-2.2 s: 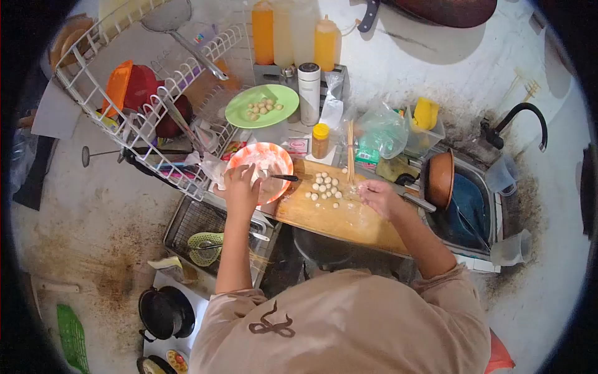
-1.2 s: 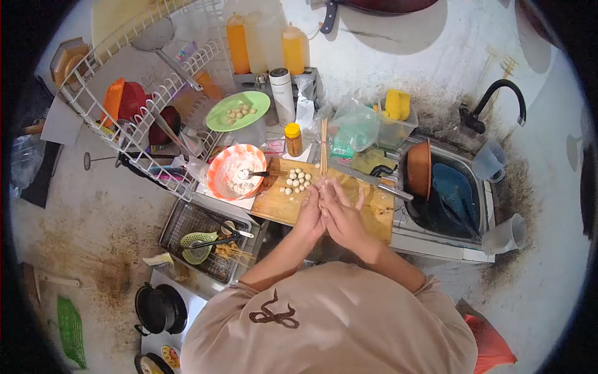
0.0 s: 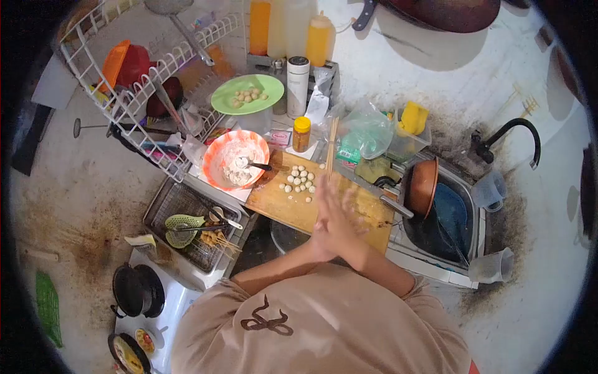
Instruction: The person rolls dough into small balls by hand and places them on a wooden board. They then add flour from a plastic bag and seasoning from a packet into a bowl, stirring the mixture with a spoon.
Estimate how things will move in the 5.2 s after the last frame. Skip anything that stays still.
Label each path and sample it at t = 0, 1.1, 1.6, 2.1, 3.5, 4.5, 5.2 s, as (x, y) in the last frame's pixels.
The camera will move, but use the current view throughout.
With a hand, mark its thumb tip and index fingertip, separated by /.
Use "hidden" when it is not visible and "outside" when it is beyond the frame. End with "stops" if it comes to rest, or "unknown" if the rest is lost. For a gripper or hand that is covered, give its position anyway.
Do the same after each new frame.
small white dough ball: hidden hidden hidden hidden hidden (349, 216) (328, 214)
left hand: (317, 214)/(341, 196) (254, 213)/(270, 187) (241, 215)/(258, 188) (240, 212)/(258, 185) (253, 221)/(275, 195) (259, 221)/(281, 197) (305, 203)/(315, 194)
right hand: (305, 225)/(316, 183) (321, 214)/(326, 185) (317, 221)/(318, 193) (313, 223)/(319, 193) (324, 214)/(328, 187) (346, 221)/(349, 208) (334, 221)/(331, 207)

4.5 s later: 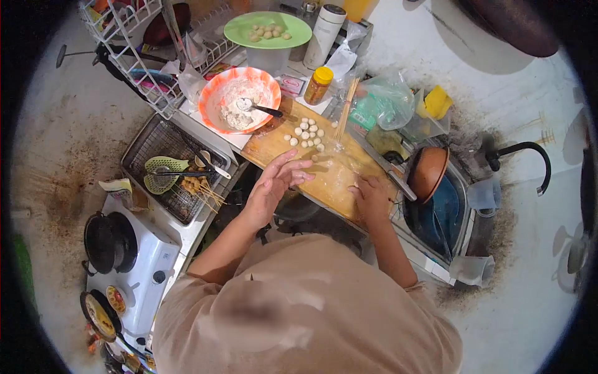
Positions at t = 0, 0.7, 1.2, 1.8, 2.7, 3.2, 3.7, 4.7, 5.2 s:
small white dough ball: (356, 185) (340, 179) (316, 185) hidden hidden hidden hidden hidden (353, 183)
left hand: (268, 177)/(295, 151) (321, 163)/(330, 155) (305, 153)/(332, 154) (319, 142)/(353, 141) (261, 159)/(279, 137) (262, 161)/(282, 136) (265, 163)/(287, 138) (279, 169)/(301, 144) (272, 166)/(293, 142)
right hand: (352, 190)/(357, 177) (347, 189)/(347, 173) (347, 193)/(355, 158) (342, 170)/(351, 139) (341, 198)/(348, 171) (345, 194)/(355, 167) (344, 194)/(352, 165) (341, 197)/(349, 170) (376, 170)/(387, 151)

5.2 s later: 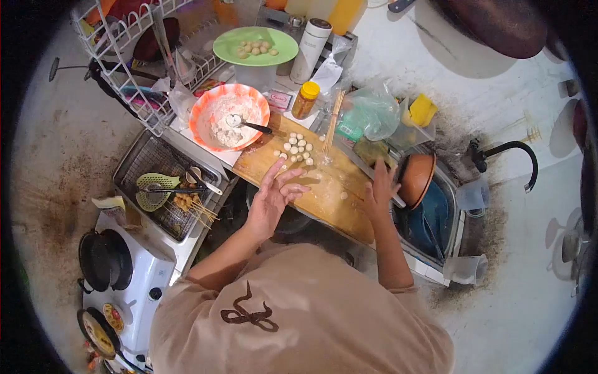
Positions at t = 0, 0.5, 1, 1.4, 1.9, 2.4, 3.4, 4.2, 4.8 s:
left hand: (265, 183)/(284, 158) (283, 182)/(304, 160) (310, 179)/(320, 165) (322, 164)/(341, 159) (330, 181)/(362, 162) (312, 168)/(346, 157) (307, 166)/(340, 165) (179, 209)/(197, 187) (174, 203)/(194, 182)
right hand: (364, 181)/(375, 161) (339, 204)/(347, 191) (344, 199)/(343, 190) (326, 211)/(328, 196) (324, 246)/(335, 200) (330, 228)/(337, 188) (327, 204)/(323, 192) (265, 108)/(261, 101) (237, 139)/(236, 129)

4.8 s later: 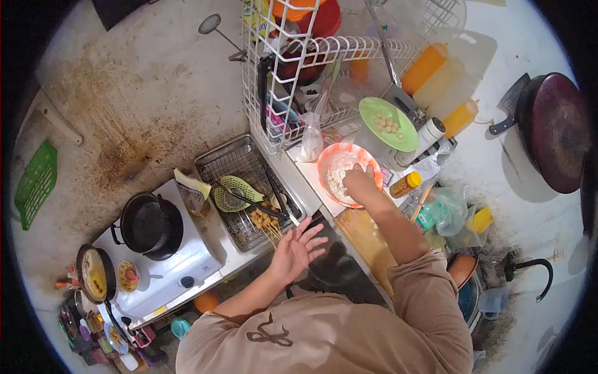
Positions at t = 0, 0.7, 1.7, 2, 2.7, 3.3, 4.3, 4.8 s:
small white dough ball: hidden (360, 185) (419, 226) (414, 243) hidden hidden hidden hidden
left hand: (291, 229)/(311, 218) (358, 192)/(367, 179) (376, 191)/(378, 176) (419, 219)/(429, 225) (409, 244)/(428, 253) (406, 255)/(421, 253) (394, 239)/(410, 240) (374, 238)/(392, 214)
right hand: (347, 195)/(349, 186) (362, 186)/(356, 184) (422, 227)/(416, 221) (413, 251)/(416, 242) (400, 267)/(420, 245) (404, 284)/(420, 247) (408, 263)/(423, 245) (394, 258)/(409, 238)

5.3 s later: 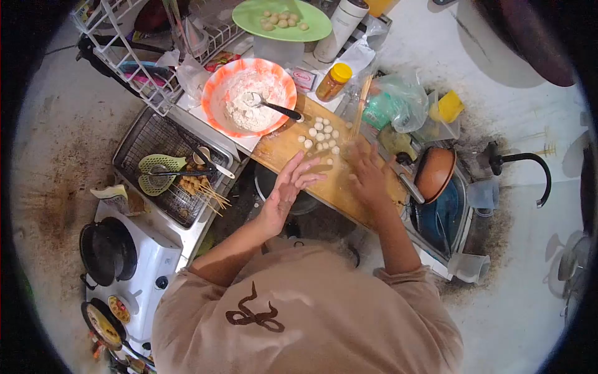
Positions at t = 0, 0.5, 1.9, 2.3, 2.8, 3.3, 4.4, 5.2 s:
right hand: (343, 176)/(352, 147) (343, 178)/(355, 146) (351, 187)/(359, 155) (343, 204)/(346, 170) (384, 177)/(386, 160) (375, 193)/(363, 188) (362, 227)/(364, 193) (383, 247)/(393, 217)

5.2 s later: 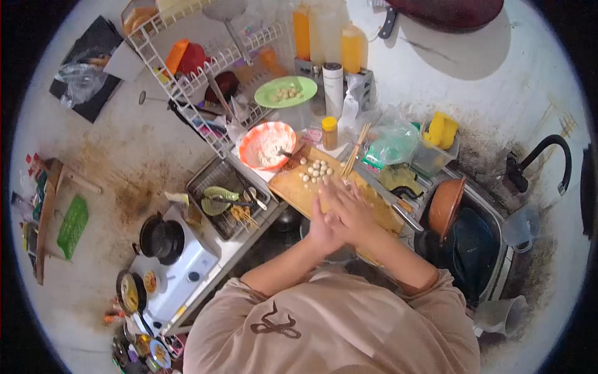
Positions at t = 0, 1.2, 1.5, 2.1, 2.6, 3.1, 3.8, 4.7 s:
white plastic flour bag: (350, 106) (350, 106) (350, 106) (349, 108) (350, 92) (265, 177) (223, 178) (231, 157)
left hand: (310, 192)/(347, 178) (241, 188)/(246, 173) (242, 178)/(242, 170) (230, 172)/(229, 169) (268, 193)/(270, 176) (277, 201)/(274, 180) (231, 190)/(223, 177) (231, 167)/(226, 153)
right hand: (317, 235)/(311, 200) (304, 186)/(302, 176) (307, 165)/(308, 160) (348, 101)/(351, 98) (352, 72)/(350, 69) (253, 161)/(251, 150) (262, 144)/(261, 139) (261, 158)/(261, 156)

